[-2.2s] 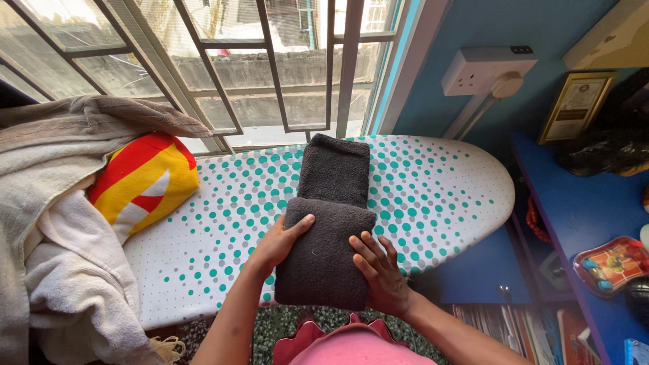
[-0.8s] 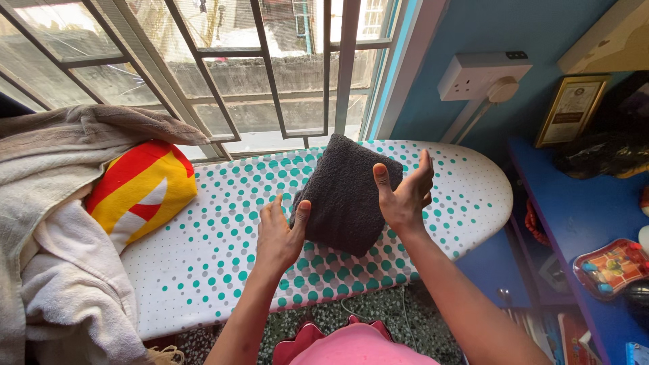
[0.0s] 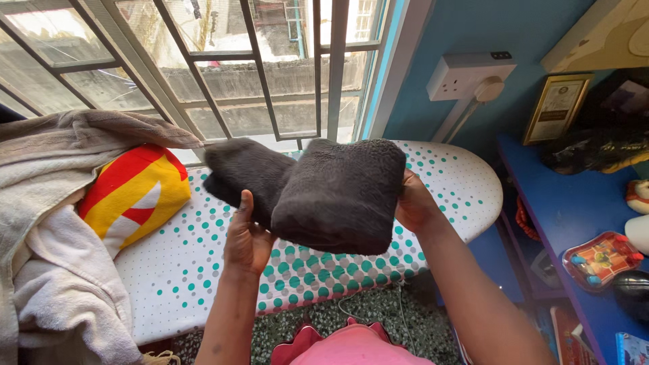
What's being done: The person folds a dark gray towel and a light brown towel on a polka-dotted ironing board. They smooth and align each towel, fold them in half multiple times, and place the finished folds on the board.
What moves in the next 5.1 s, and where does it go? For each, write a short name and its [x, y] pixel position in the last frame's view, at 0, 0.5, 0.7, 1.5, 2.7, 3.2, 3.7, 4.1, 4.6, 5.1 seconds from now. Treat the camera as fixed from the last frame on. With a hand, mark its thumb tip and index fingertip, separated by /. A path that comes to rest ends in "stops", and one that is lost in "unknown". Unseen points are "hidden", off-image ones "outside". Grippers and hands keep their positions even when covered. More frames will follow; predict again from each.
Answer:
dark gray towel: [314, 193] [281, 219] [282, 221] [325, 215] [330, 260] [320, 253] [313, 228] [303, 198] [303, 205] [294, 201]
left hand: [242, 196]/[258, 186] [208, 233]/[232, 226] [207, 236]/[232, 228] [210, 244]/[235, 238] [156, 279]/[183, 275] [237, 272]/[206, 246] [178, 159]/[174, 155] [148, 158]/[138, 157] [161, 222]/[142, 210] [112, 207]/[100, 208]
right hand: [380, 177]/[372, 169] [329, 213]/[354, 176] [311, 289]/[295, 219] [435, 204]/[470, 193] [434, 194]/[431, 189] [417, 193]/[419, 190] [444, 257]/[440, 248] [442, 277]/[435, 256] [400, 163]/[406, 162] [383, 156]/[388, 149]

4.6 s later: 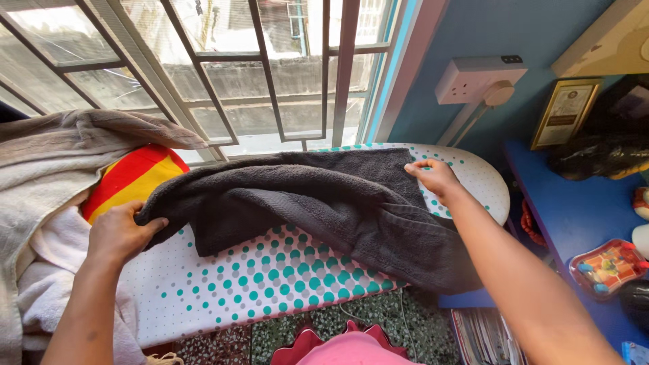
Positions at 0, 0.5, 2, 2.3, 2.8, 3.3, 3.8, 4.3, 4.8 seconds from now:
dark gray towel: [309, 206] [299, 202] [322, 164] [315, 140] [322, 193] [319, 228] [326, 239] stops
left hand: [167, 221]/[148, 208] [118, 206]/[107, 206] [56, 22]/[37, 24] outside [115, 116]/[106, 112] [122, 267]/[126, 257] [148, 312]/[149, 305] [162, 307]/[162, 292] [295, 244]/[273, 214]
right hand: [407, 167]/[414, 165] [391, 159]/[396, 152] outside outside [522, 69]/[517, 64] [525, 202]/[514, 199] [505, 256]/[496, 249] [493, 239]/[487, 229] [360, 233]/[371, 203]

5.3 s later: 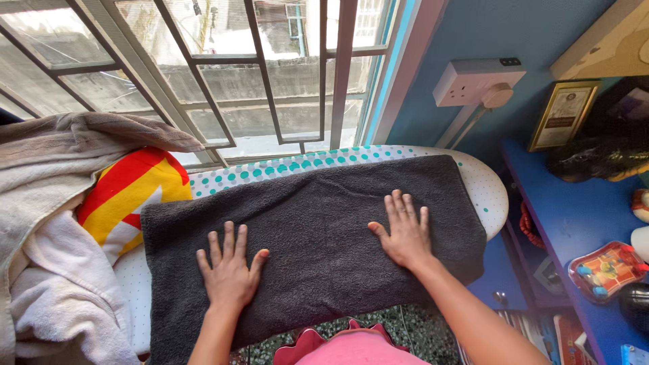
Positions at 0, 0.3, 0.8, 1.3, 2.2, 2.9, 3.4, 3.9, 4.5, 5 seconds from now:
dark gray towel: [316, 248] [316, 248] [316, 248] [316, 248] [324, 246] [316, 181] [317, 187] [320, 216] [322, 242] [319, 243]
left hand: [265, 252]/[241, 225] [204, 255]/[174, 239] [274, 236]/[246, 209] [251, 204]/[214, 191] [181, 215]/[155, 209] [112, 140]/[98, 131] [102, 255]/[104, 239] [162, 263]/[147, 267] [174, 311]/[173, 318] [172, 260]/[158, 275]
right hand: [372, 224]/[389, 194] [422, 206]/[448, 185] [364, 219]/[385, 188] [373, 190]/[393, 163] [436, 169]/[459, 155] [493, 86]/[492, 74] [516, 172]/[510, 165] [475, 202]/[480, 205] [471, 245]/[480, 236] [290, 261]/[304, 218]

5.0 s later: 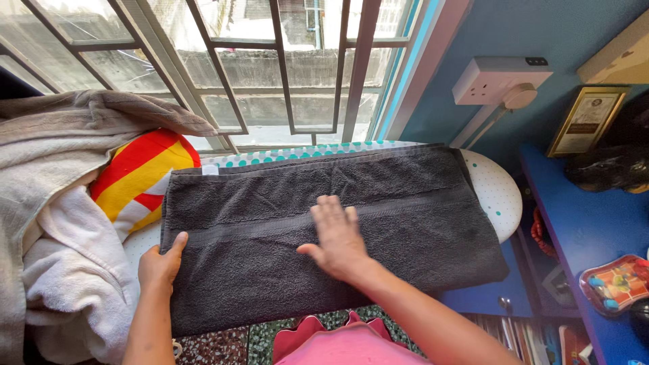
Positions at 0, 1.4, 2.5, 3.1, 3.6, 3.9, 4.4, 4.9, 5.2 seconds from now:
dark gray towel: [330, 233] [386, 222] [393, 223] [309, 238] [312, 235] [325, 233] [331, 236] stops
left hand: [186, 237]/[171, 249] [363, 188]/[338, 149] [339, 219]/[329, 228] [245, 222]/[243, 229] [289, 224]/[252, 195] [319, 229]/[293, 196] [318, 235]/[295, 204] stops
right hand: [300, 248]/[317, 206] [424, 205]/[449, 184] [429, 198]/[455, 190] [349, 216]/[350, 209] [355, 219]/[351, 218] [392, 214]/[386, 218] [396, 222]/[402, 220] [393, 223]/[413, 220] [360, 211]/[388, 181]

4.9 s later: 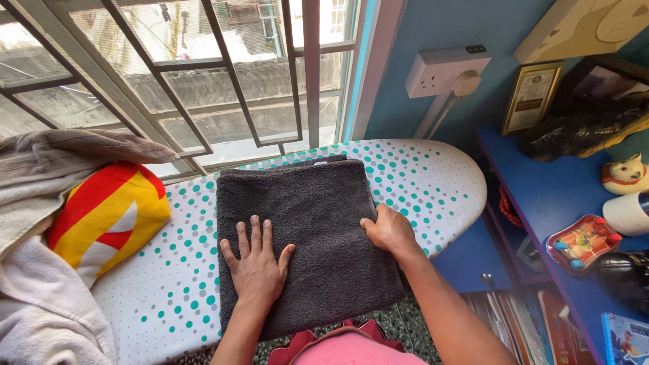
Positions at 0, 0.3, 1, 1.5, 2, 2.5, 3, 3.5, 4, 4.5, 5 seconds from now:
dark gray towel: [307, 245] [301, 246] [301, 246] [303, 249] [266, 242] [258, 243] [264, 246] [291, 248] [291, 247] [290, 244] [288, 239]
left hand: [290, 247]/[264, 221] [290, 246]/[264, 221] [289, 251]/[259, 222] [243, 245]/[233, 250] [217, 194]/[200, 186] [240, 280]/[186, 292] [238, 296]/[249, 310] [220, 279]/[230, 282] [211, 329]/[219, 271] [225, 330]/[247, 281] [246, 331]/[243, 273]
right hand: [362, 222]/[380, 216] [326, 217]/[349, 183] [330, 234]/[364, 200] [350, 240]/[379, 217] [328, 271]/[335, 284] [337, 199]/[362, 176] [340, 229]/[348, 215] [379, 243]/[380, 246] [401, 262]/[375, 222] [389, 272]/[374, 227] [382, 266]/[367, 239]

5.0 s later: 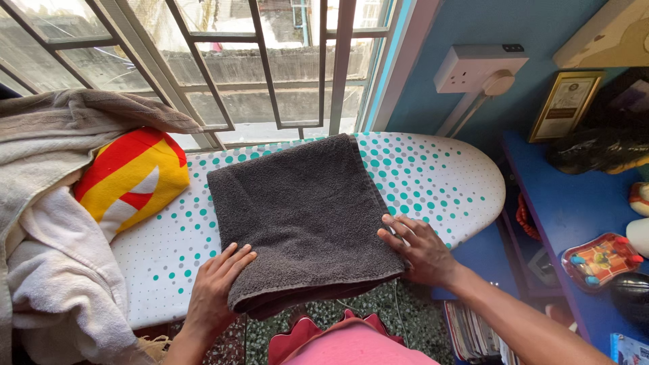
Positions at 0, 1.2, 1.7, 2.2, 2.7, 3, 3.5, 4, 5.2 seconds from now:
left hand: [252, 306]/[256, 250] [233, 228]/[221, 254] [312, 228]/[297, 206] [321, 233]/[307, 197] [290, 210]/[261, 184] [246, 205]/[224, 199] [246, 206]/[225, 201] [246, 202]/[215, 192] [243, 224]/[235, 217]
right hand: [393, 262]/[382, 232] [343, 176]/[358, 190] [343, 178]/[360, 192] [314, 195]/[330, 165] [306, 204]/[324, 171] [312, 198]/[332, 169] [312, 196]/[332, 170] [317, 191]/[335, 163] [354, 199]/[360, 177]

